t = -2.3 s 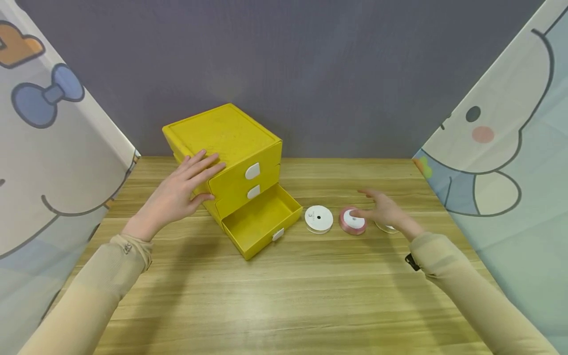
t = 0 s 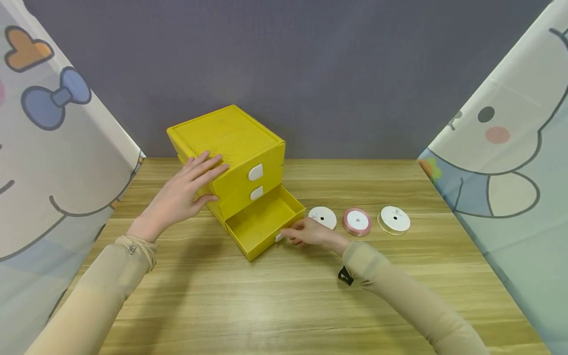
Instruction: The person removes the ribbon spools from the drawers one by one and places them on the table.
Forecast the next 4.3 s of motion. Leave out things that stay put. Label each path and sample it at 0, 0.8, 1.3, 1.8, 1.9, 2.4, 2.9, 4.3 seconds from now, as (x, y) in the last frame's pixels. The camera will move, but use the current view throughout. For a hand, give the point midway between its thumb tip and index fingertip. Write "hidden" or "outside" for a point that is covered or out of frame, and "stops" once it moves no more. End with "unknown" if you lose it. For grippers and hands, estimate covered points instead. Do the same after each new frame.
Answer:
yellow plastic drawer with white handle: (266, 224) (266, 224) (264, 222) (262, 220) (261, 219) (260, 218) (258, 216) (253, 211)
right hand: (283, 238) (279, 241) (276, 238) (274, 236) (273, 235) (270, 232) (265, 227) (255, 218)

